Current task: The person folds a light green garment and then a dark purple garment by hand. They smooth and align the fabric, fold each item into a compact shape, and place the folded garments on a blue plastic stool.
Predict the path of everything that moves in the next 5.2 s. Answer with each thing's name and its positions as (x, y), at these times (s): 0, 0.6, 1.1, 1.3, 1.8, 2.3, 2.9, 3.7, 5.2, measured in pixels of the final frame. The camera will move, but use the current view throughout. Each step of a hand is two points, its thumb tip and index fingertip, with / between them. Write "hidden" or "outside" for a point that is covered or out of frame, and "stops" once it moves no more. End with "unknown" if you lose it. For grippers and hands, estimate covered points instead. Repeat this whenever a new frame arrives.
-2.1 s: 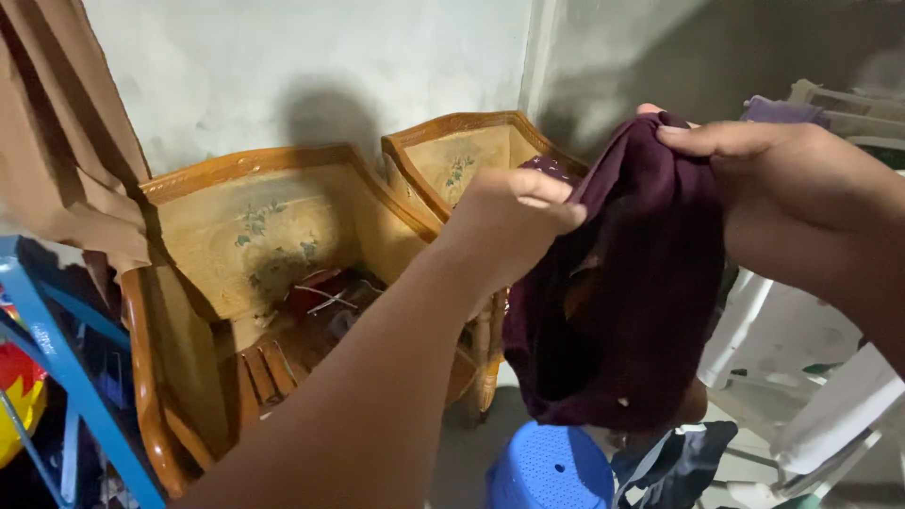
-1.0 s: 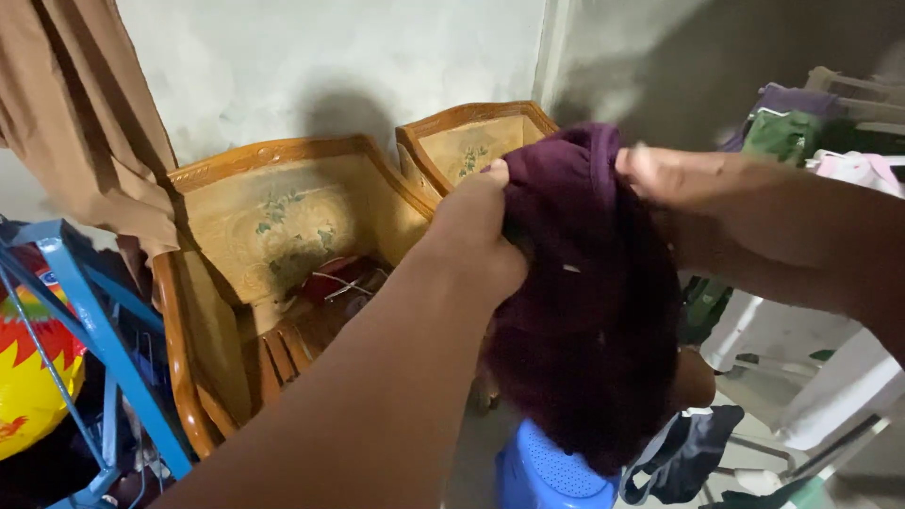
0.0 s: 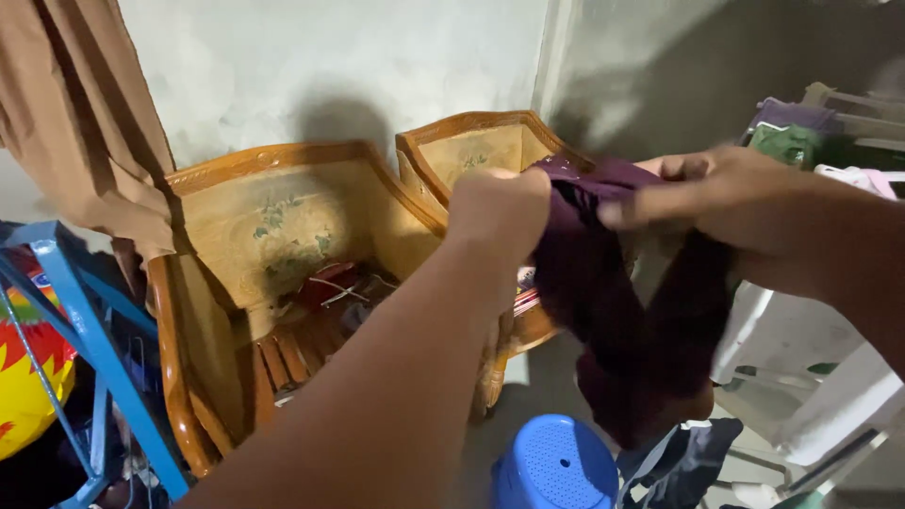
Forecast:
dark purple garment: (622, 304) (560, 298) (629, 341) (649, 416) (606, 323) (639, 366) (646, 330) (612, 317) (590, 332)
left hand: (537, 191)/(532, 205) (445, 181)/(457, 210) (609, 226)/(583, 241) (578, 212)/(549, 243) (655, 261)/(631, 243) (603, 190)/(567, 213) (601, 227)/(611, 242) (630, 184)/(621, 204) (569, 150)/(538, 188)
right hand: (608, 213)/(594, 216) (696, 232)/(680, 247) (660, 253)/(604, 216) (649, 233)/(637, 222) (651, 218)/(643, 232) (710, 238)/(702, 237) (631, 226)/(633, 228) (668, 243)/(628, 230) (690, 223)/(677, 218)

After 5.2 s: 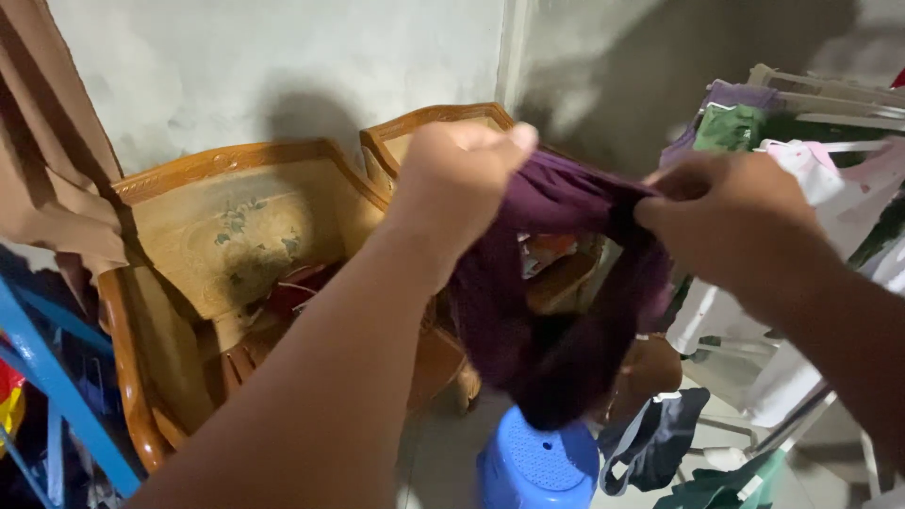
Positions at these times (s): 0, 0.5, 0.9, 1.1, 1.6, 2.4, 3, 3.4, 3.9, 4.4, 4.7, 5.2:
dark purple garment: (559, 318) (622, 306) (605, 325) (600, 253) (610, 321) (600, 325) (573, 303) (598, 326) (611, 325) (644, 313) (612, 331) (636, 306)
left hand: (529, 139)/(502, 178) (679, 196)/(641, 176) (581, 147)/(547, 164) (538, 135)/(504, 161) (611, 212)/(613, 200) (652, 193)/(629, 183) (487, 178)/(490, 187) (630, 224)/(612, 213) (482, 176)/(507, 175) (608, 213)/(615, 207) (539, 169)/(532, 194) (599, 200)/(602, 221)
right hand: (648, 207)/(636, 203) (633, 161)/(650, 189) (666, 187)/(659, 195) (711, 200)/(704, 235) (623, 174)/(601, 180) (630, 166)/(633, 193) (660, 201)/(656, 200) (627, 192)/(617, 185) (676, 196)/(681, 196) (626, 194)/(628, 189) (677, 212)/(674, 213) (630, 192)/(637, 188)

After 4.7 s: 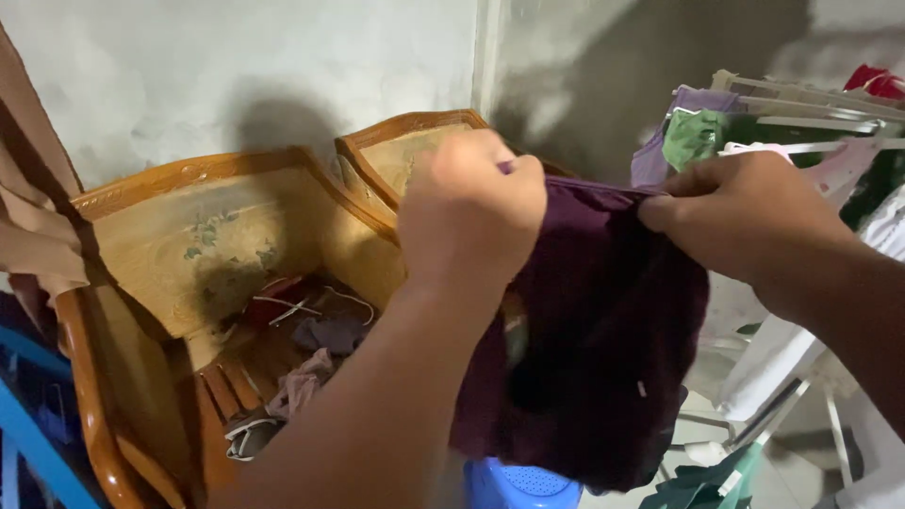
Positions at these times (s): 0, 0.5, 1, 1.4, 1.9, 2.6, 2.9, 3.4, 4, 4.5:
dark purple garment: (587, 332) (608, 307) (551, 329) (599, 315) (586, 331) (607, 304) (622, 338) (597, 266) (601, 290) (581, 295)
left hand: (511, 174)/(505, 199) (569, 204)/(573, 224) (584, 173)/(582, 217) (589, 144)/(582, 171) (652, 128)/(579, 218) (557, 140)/(545, 184) (644, 195)/(572, 212) (537, 119)/(528, 169) (588, 150)/(572, 188) (606, 179)/(582, 200)
right hand: (645, 214)/(644, 214) (600, 195)/(606, 191) (641, 186)/(624, 182) (632, 179)/(641, 194) (613, 165)/(587, 189) (628, 186)/(635, 235) (619, 205)/(612, 224) (652, 216)/(646, 215) (655, 212)/(647, 215) (647, 199)/(635, 205)

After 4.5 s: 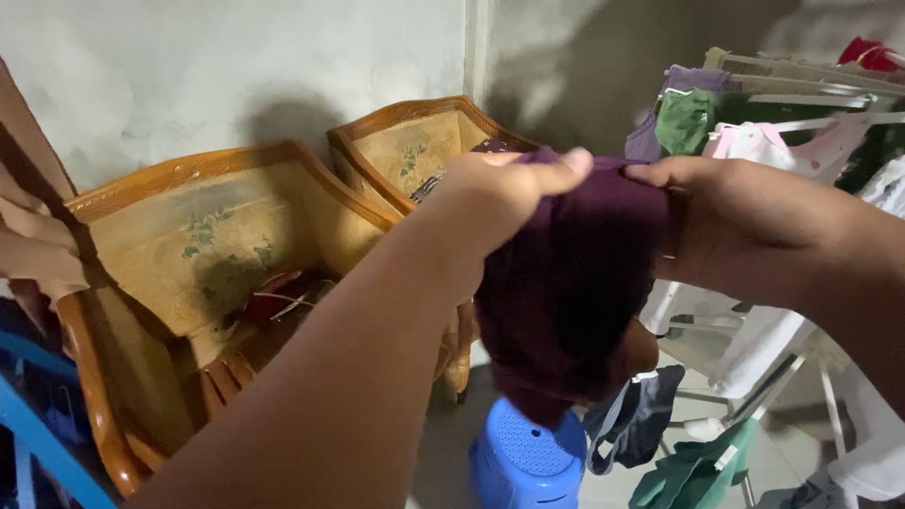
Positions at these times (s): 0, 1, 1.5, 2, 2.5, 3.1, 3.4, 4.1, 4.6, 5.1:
dark purple garment: (568, 280) (612, 305) (580, 240) (604, 313) (549, 277) (591, 302) (594, 313) (609, 303) (574, 284) (594, 312)
left hand: (589, 159)/(566, 183) (647, 172)/(594, 213) (539, 93)/(511, 155) (667, 186)/(557, 185) (581, 107)/(559, 184) (665, 181)/(596, 218) (574, 119)/(555, 179) (590, 138)/(590, 178) (636, 137)/(605, 217) (536, 111)/(524, 161)
right hand: (633, 179)/(621, 185) (634, 130)/(602, 180) (646, 191)/(590, 235) (625, 181)/(602, 207) (647, 213)/(639, 232) (631, 187)/(611, 206) (625, 182)/(597, 232) (646, 178)/(595, 223) (655, 129)/(634, 161) (675, 108)/(613, 164)

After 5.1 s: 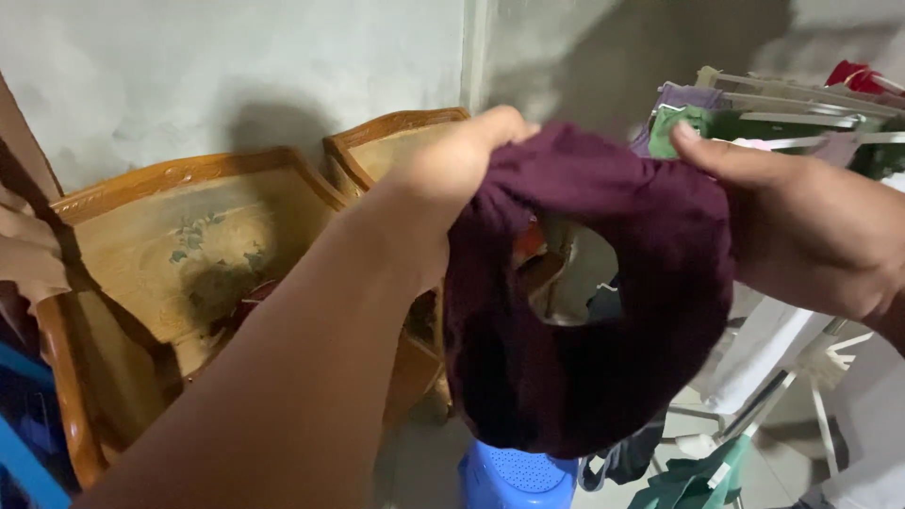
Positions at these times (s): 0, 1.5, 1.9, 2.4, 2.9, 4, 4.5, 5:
dark purple garment: (594, 325) (584, 315) (624, 342) (645, 323) (606, 312) (630, 344) (617, 348) (685, 347)
left hand: (540, 129)/(528, 177) (530, 155)/(512, 180) (648, 195)/(561, 217) (621, 186)/(608, 212) (558, 145)/(547, 185) (679, 197)/(635, 218) (614, 164)/(598, 195) (697, 153)/(651, 196)
right hand: (675, 129)/(614, 181) (655, 165)/(611, 226) (622, 199)/(603, 229) (666, 183)/(642, 221) (687, 170)/(657, 211) (680, 211)/(631, 223) (704, 194)/(652, 236) (704, 190)/(656, 213)

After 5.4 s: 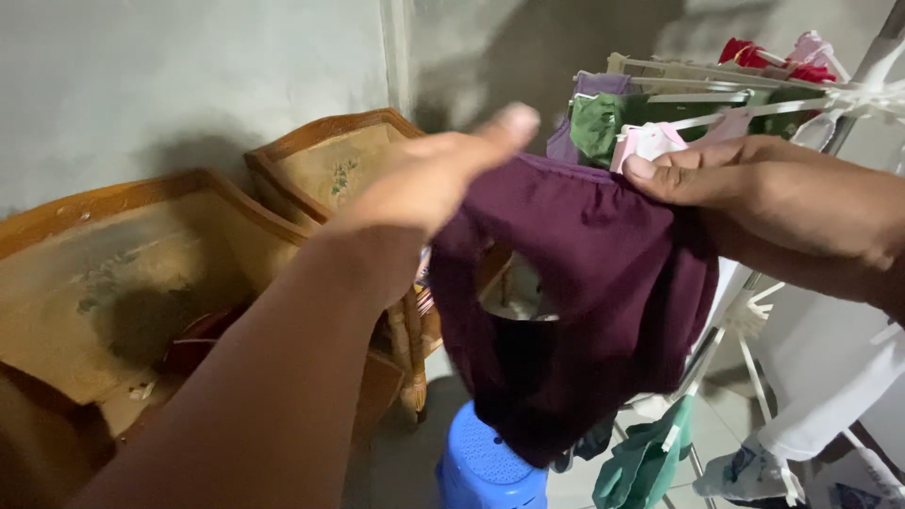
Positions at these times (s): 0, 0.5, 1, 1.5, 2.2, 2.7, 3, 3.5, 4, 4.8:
dark purple garment: (577, 294) (605, 308) (573, 312) (551, 304) (585, 335) (612, 242) (609, 327) (603, 261) (515, 263) (586, 257)
left hand: (531, 120)/(487, 146) (559, 136)/(546, 161) (642, 171)/(582, 195) (565, 169)/(574, 188) (560, 220)/(541, 200) (531, 155)/(525, 178) (555, 197)/(546, 195) (541, 128)/(572, 200) (567, 56)/(610, 138) (543, 177)/(520, 193)
right hand: (630, 173)/(588, 208) (639, 173)/(604, 201) (613, 185)/(584, 179) (659, 165)/(595, 126) (620, 149)/(597, 168) (672, 110)/(659, 120) (734, 84)/(698, 91) (730, 116)/(680, 108) (597, 142)/(538, 158) (648, 94)/(593, 157)

